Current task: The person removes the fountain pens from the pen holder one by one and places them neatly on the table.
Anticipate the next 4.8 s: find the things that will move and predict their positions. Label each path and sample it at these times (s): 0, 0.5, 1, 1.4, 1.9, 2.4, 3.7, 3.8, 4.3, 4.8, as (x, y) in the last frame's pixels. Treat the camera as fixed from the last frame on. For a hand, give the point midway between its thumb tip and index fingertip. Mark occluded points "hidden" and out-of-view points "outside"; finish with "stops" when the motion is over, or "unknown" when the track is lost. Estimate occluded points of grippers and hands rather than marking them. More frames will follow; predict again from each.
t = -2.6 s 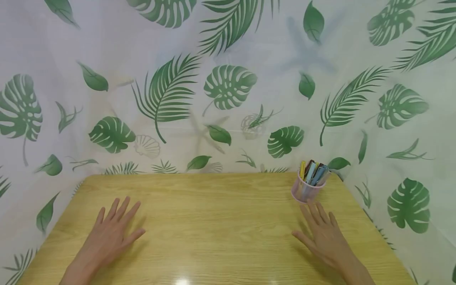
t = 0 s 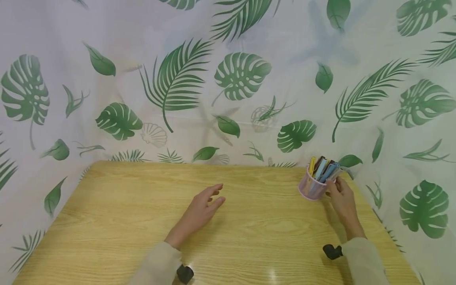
pink mesh pen holder: (313, 186) (307, 187) (295, 190) (287, 196) (274, 203) (262, 211) (240, 212) (237, 212) (228, 212) (219, 214)
gray fountain pen: (331, 176) (325, 177) (312, 181) (303, 185) (290, 191) (276, 197) (253, 198) (251, 197) (241, 196) (232, 198)
blue fountain pen: (326, 174) (320, 175) (307, 177) (298, 183) (283, 189) (269, 196) (246, 197) (244, 196) (234, 197) (226, 198)
left hand: (231, 187) (242, 189) (252, 191) (262, 192) (262, 191) (260, 189) (238, 188) (236, 188) (228, 189) (220, 190)
right hand: (330, 173) (324, 173) (312, 175) (304, 179) (291, 185) (278, 191) (257, 192) (254, 192) (246, 192) (238, 192)

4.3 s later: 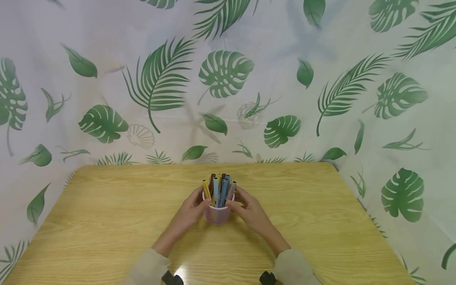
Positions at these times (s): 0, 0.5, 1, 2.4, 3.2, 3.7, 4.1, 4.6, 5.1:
pink mesh pen holder: (218, 210) (210, 212) (201, 214) (192, 217) stops
gray fountain pen: (231, 193) (222, 195) (213, 196) (203, 197) (202, 197) (203, 197) stops
blue fountain pen: (224, 194) (215, 196) (206, 197) (196, 199) stops
left hand: (217, 187) (210, 188) (202, 190) (192, 191) stops
right hand: (235, 189) (227, 190) (219, 189) (209, 192) (209, 189) (210, 190) (211, 189) (212, 187) (215, 183)

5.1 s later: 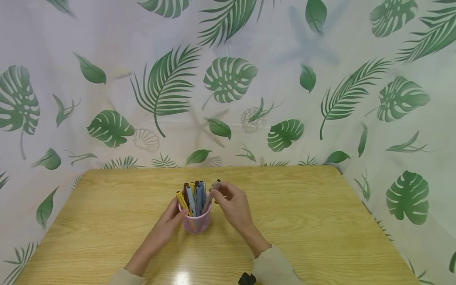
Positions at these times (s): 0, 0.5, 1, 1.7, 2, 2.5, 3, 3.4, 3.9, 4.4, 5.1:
gray fountain pen: (210, 197) (217, 190) (231, 184) (245, 190) (249, 192) (248, 198) (243, 205) (238, 210) (232, 213) (226, 219) (222, 224)
right hand: (219, 186) (229, 177) (242, 172) (255, 175) (258, 177) (257, 183) (252, 188) (247, 191) (242, 194) (237, 199) (233, 202)

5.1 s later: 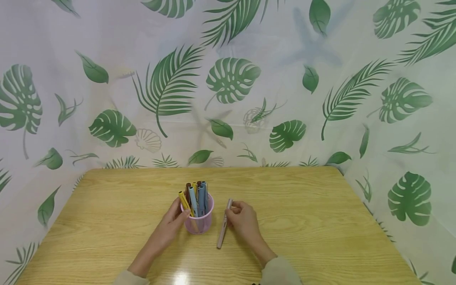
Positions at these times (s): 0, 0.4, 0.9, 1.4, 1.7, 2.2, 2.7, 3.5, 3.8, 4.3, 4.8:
blue fountain pen: (205, 196) (205, 196) (205, 196) (205, 196) (205, 196) (205, 196) (205, 196) (205, 197) (207, 197) (213, 191) (229, 183)
right hand: (235, 202) (235, 204) (237, 204) (236, 205) (234, 199) (225, 188) (216, 184) (212, 187) (214, 185) (224, 177) (242, 169)

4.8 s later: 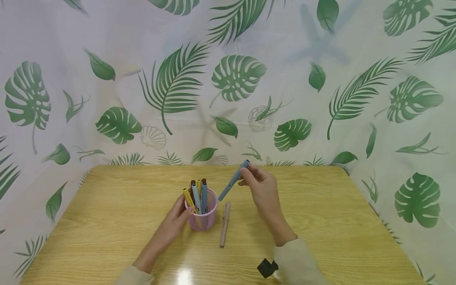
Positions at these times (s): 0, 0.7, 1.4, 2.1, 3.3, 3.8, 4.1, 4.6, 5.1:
blue fountain pen: (233, 181) (259, 188) (253, 208) (243, 222) (234, 228) (234, 228) (229, 230) stops
right hand: (246, 168) (270, 174) (265, 190) (254, 199) (245, 201) (245, 201) (246, 203) (244, 197) (236, 189)

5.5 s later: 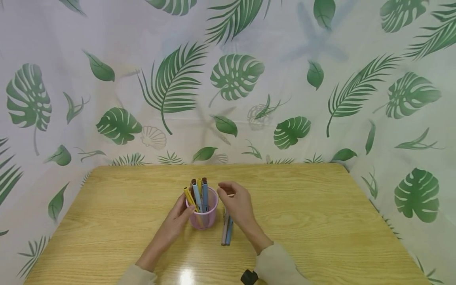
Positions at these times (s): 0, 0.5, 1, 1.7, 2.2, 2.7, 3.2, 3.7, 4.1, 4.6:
blue fountain pen: (205, 199) (205, 199) (206, 199) (214, 196) (217, 193) (224, 188) (235, 182) (253, 183) (266, 190) (271, 200)
right hand: (226, 183) (216, 183) (212, 184) (220, 180) (228, 176) (236, 171) (248, 165) (263, 164) (276, 170) (280, 180)

